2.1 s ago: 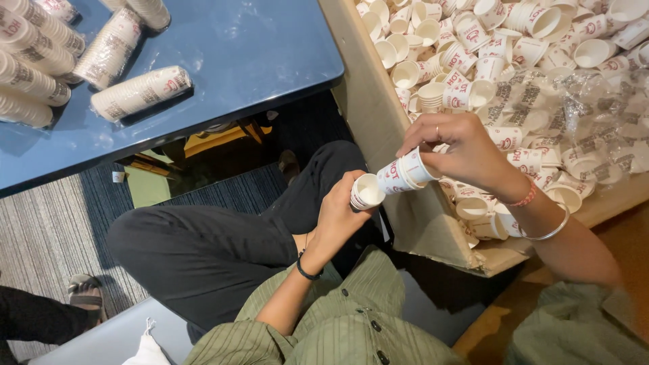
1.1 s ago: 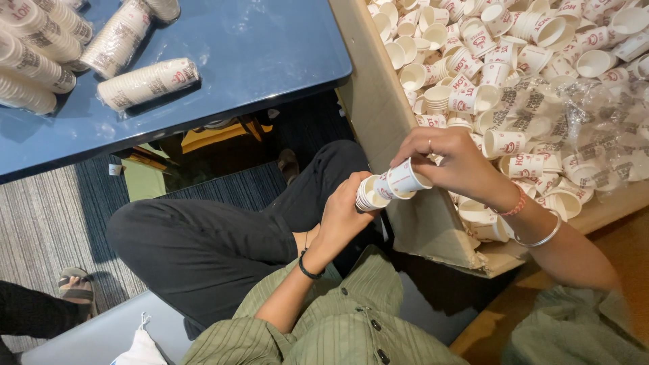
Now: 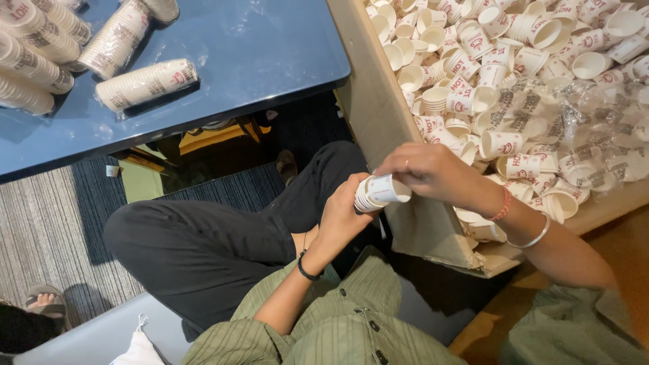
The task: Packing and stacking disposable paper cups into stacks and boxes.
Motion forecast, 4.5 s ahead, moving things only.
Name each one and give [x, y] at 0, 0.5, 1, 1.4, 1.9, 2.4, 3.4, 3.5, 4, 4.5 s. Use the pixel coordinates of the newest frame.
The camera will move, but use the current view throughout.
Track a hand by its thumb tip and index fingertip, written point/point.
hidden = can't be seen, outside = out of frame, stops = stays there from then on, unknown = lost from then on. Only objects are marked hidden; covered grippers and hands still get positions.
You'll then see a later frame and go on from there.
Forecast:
short bunch of printed paper cups: hidden hidden [452, 125] [403, 184] [417, 170] hidden hidden hidden hidden hidden
short bunch of printed paper cups: hidden hidden hidden hidden hidden hidden [448, 90] [431, 116] [407, 171] [403, 175]
right hand: [397, 177]/[381, 170] [471, 148]/[462, 130] [465, 120]/[451, 111] [413, 170]/[397, 168] [421, 164]/[407, 156] [405, 163]/[391, 148] [464, 76]/[457, 69] [449, 101]/[442, 95] [406, 162]/[400, 154] [407, 164]/[398, 157]

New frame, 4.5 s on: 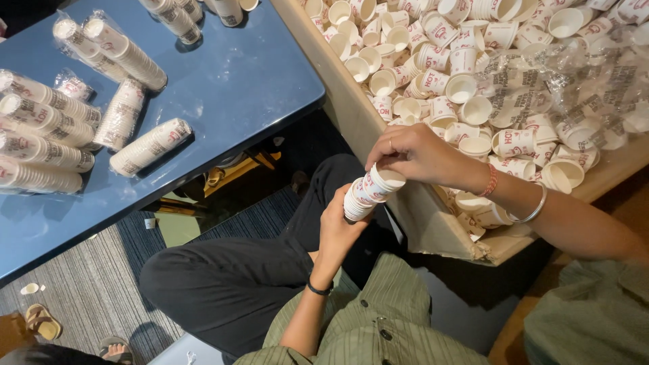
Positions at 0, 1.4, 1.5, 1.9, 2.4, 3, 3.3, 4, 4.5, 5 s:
tall stack of white paper cups: [358, 203] [358, 204] [358, 204] [366, 199] [291, 178] [226, 155] [222, 150] [382, 235] [364, 218] [357, 212]
short bunch of printed paper cups: hidden hidden hidden hidden hidden hidden hidden hidden [410, 74] [383, 191]
left hand: [371, 212]/[357, 185] [371, 212]/[357, 187] [371, 212]/[356, 186] [370, 214]/[358, 187] [306, 188]/[276, 164] [252, 165]/[204, 138] [251, 159]/[214, 137] [382, 250]/[372, 221] [365, 233]/[352, 208] [364, 223]/[348, 202]
right hand: [383, 169]/[372, 166] [384, 167]/[376, 162] [382, 165]/[374, 161] [388, 161]/[380, 156] [373, 165]/[356, 147] [431, 88]/[428, 80] [441, 79]/[438, 76] [406, 85]/[407, 80] [430, 53]/[423, 53] [383, 178]/[374, 173]

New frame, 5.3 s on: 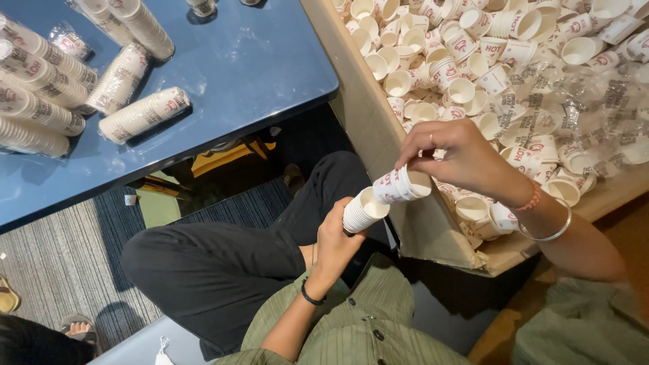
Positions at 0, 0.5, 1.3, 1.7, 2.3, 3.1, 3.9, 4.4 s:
short bunch of printed paper cups: [402, 185] [402, 184] [382, 201] hidden hidden hidden hidden hidden
white paper cup with red print: hidden hidden hidden hidden hidden hidden [376, 180] [396, 190]
right hand: [410, 169]/[402, 165] [406, 168]/[397, 162] [379, 192]/[375, 185] [429, 137]/[426, 120] [447, 91]/[443, 85] [409, 119]/[409, 106] [393, 190]/[378, 169] [399, 208]/[391, 190]

